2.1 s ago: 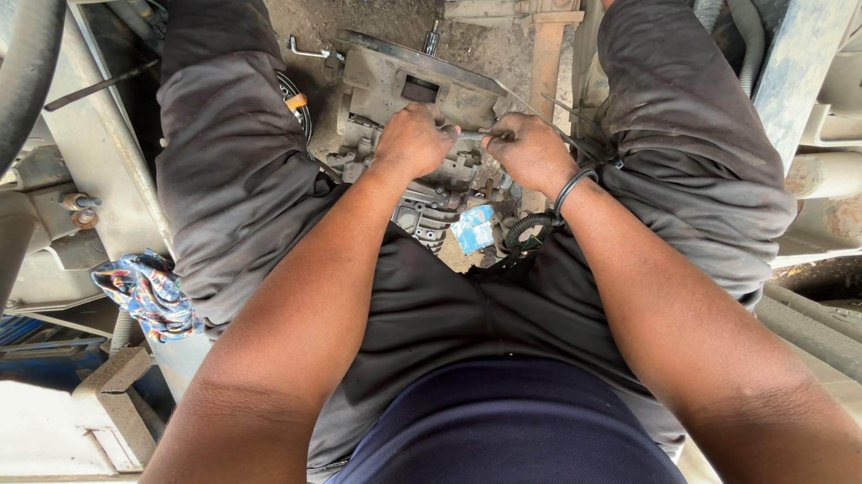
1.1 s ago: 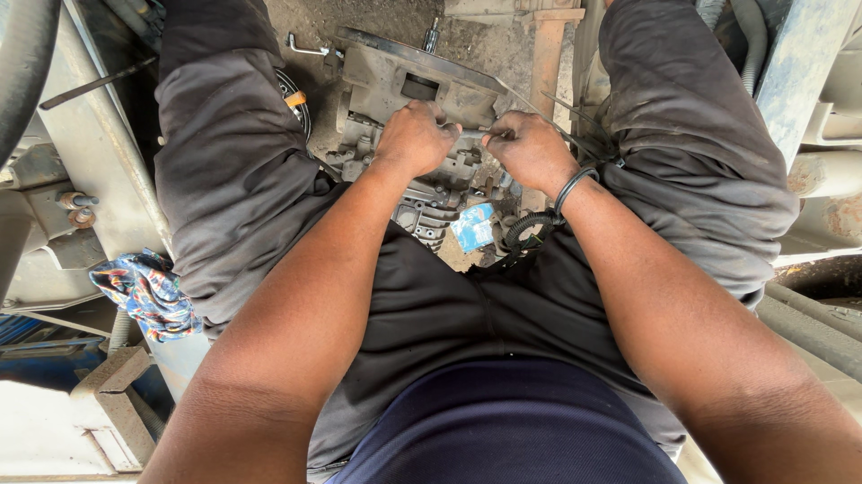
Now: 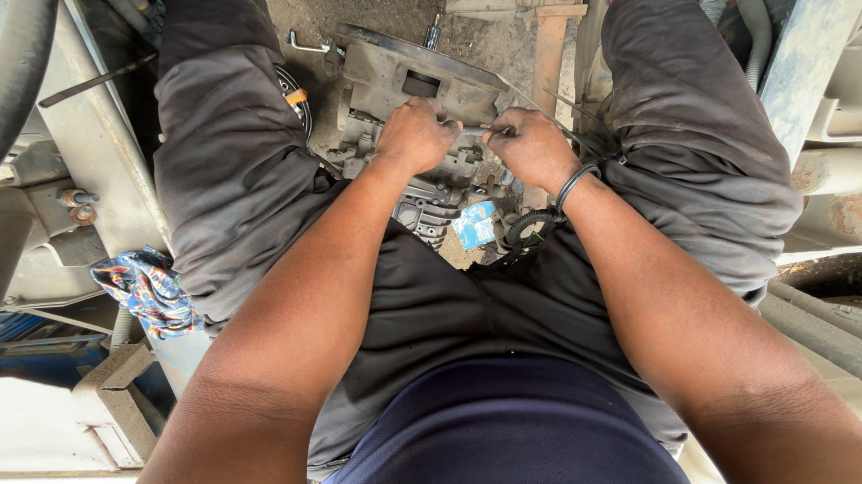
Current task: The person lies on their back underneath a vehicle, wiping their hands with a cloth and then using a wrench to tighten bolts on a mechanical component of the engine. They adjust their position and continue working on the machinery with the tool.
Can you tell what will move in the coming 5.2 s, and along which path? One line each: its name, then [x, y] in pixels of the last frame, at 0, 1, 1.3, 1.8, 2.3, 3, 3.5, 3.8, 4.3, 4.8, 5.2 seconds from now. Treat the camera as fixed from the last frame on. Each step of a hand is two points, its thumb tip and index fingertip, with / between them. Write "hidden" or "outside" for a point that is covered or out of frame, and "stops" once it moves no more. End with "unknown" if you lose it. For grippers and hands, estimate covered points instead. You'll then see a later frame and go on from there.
left hand: [460, 127]/[438, 118] [459, 126]/[437, 117] [459, 125]/[437, 118] [459, 122]/[437, 115] [453, 121]/[433, 113] [408, 155]/[382, 142] [405, 209]/[381, 186] [429, 210]/[415, 193] [438, 191]/[412, 184] [441, 191]/[422, 177] [440, 192]/[421, 174]
right hand: [485, 139]/[495, 135] [485, 139]/[495, 135] [484, 138]/[494, 135] [483, 135]/[494, 132] [485, 132]/[496, 129] [504, 125]/[508, 121] [492, 207]/[493, 194] [530, 179]/[536, 174] [512, 183]/[521, 170] [508, 185]/[519, 171] [508, 191]/[517, 177]

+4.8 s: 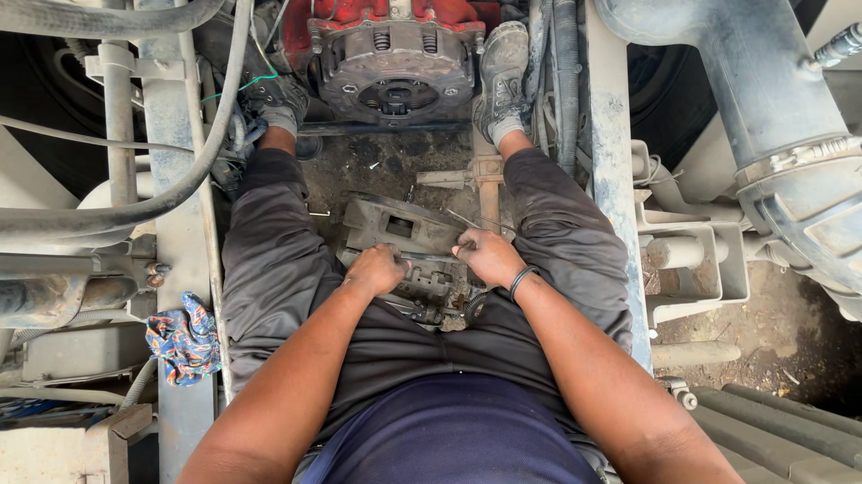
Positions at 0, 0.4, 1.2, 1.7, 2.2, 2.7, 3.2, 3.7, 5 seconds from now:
left hand: [409, 264]/[396, 258] [408, 265]/[396, 255] [404, 260]/[395, 249] [396, 267]/[386, 256] [387, 272]/[380, 263] [385, 267]/[376, 262] [398, 269]/[389, 266] [403, 256]/[394, 250] [409, 235]/[403, 237]
right hand: [453, 251]/[462, 246] [454, 256]/[462, 250] [456, 270]/[466, 261] [447, 302]/[459, 282] [433, 326]/[446, 301] [436, 315]/[449, 297] [441, 290]/[451, 281] [466, 204]/[460, 204] [460, 214]/[458, 215]

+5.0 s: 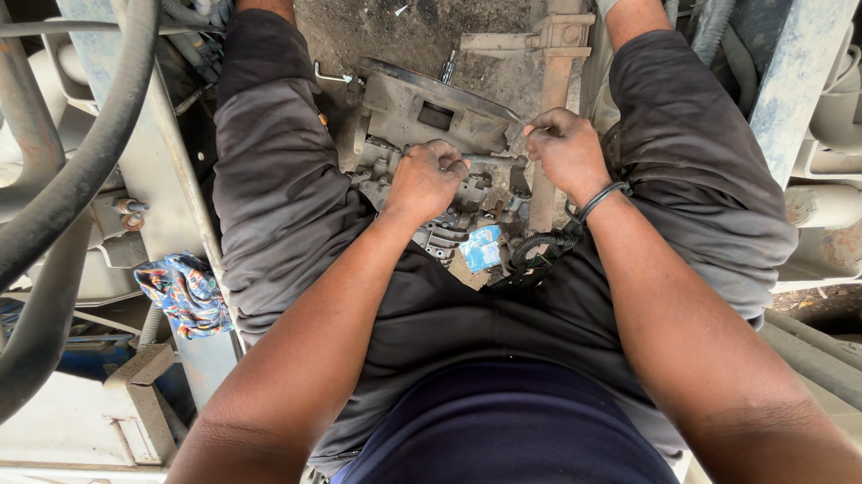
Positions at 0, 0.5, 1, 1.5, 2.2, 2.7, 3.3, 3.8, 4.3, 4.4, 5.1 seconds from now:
left hand: [466, 163]/[456, 162] [468, 165]/[457, 164] [470, 166]/[458, 167] [472, 165]/[460, 163] [472, 165]/[461, 164] [470, 166]/[458, 164] [470, 166]/[459, 164] [471, 166]/[457, 162] [470, 146]/[450, 147] [471, 146]/[450, 149] [475, 164]/[457, 165]
right hand: [535, 132]/[530, 131] [518, 138]/[523, 138] [515, 137]/[520, 138] [512, 139]/[517, 139] [510, 141]/[517, 140] [508, 141]/[515, 143] [507, 143]/[515, 145] [509, 143]/[519, 141] stops

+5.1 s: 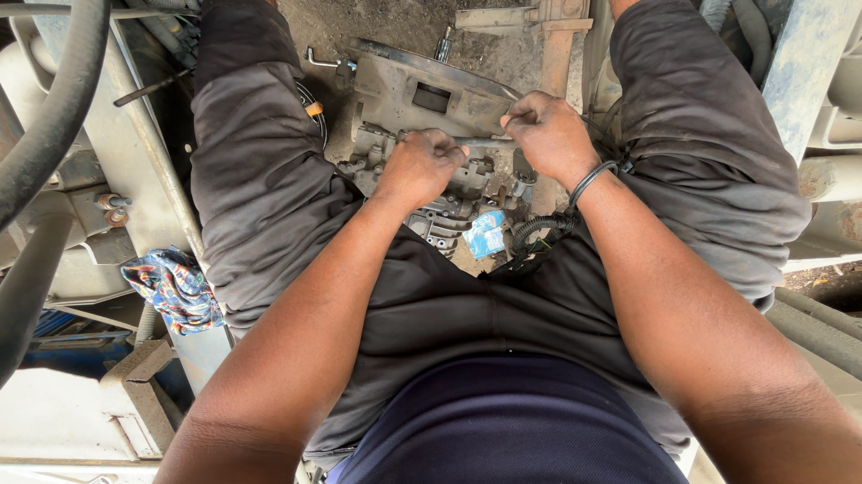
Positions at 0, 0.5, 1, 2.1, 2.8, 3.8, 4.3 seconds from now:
left hand: [467, 149]/[449, 150] [457, 149]/[443, 147] [438, 140]/[426, 130] [446, 141]/[434, 132] [453, 141]/[444, 139] stops
right hand: [503, 122]/[515, 116] [503, 122]/[515, 118] [502, 122]/[513, 118] [502, 120]/[514, 114] [501, 123]/[511, 119] [560, 79]/[555, 73] [590, 53]/[583, 52]

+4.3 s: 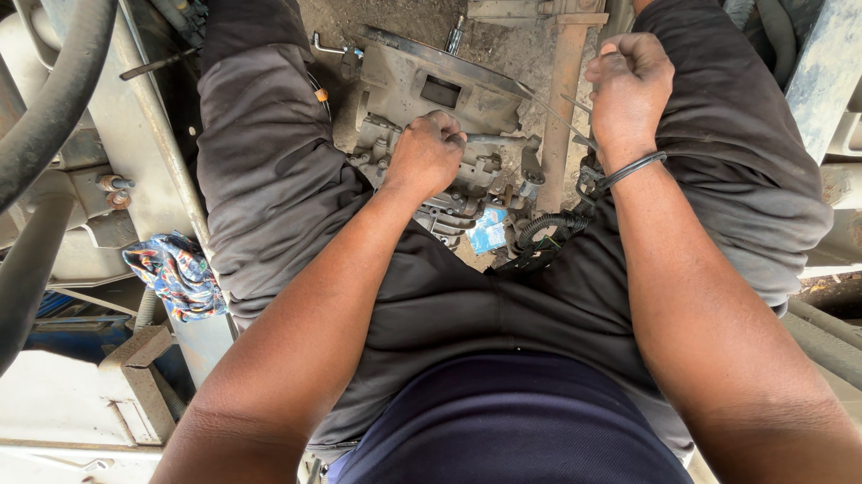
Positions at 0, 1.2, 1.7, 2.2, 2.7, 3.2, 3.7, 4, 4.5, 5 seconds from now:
right hand: [610, 49]/[603, 48] [604, 43]/[595, 47] [598, 52]/[589, 52] [559, 68]/[558, 73] [563, 68]/[560, 70] [567, 67]/[563, 70] [577, 56]/[569, 67] [594, 44]/[583, 63] stops

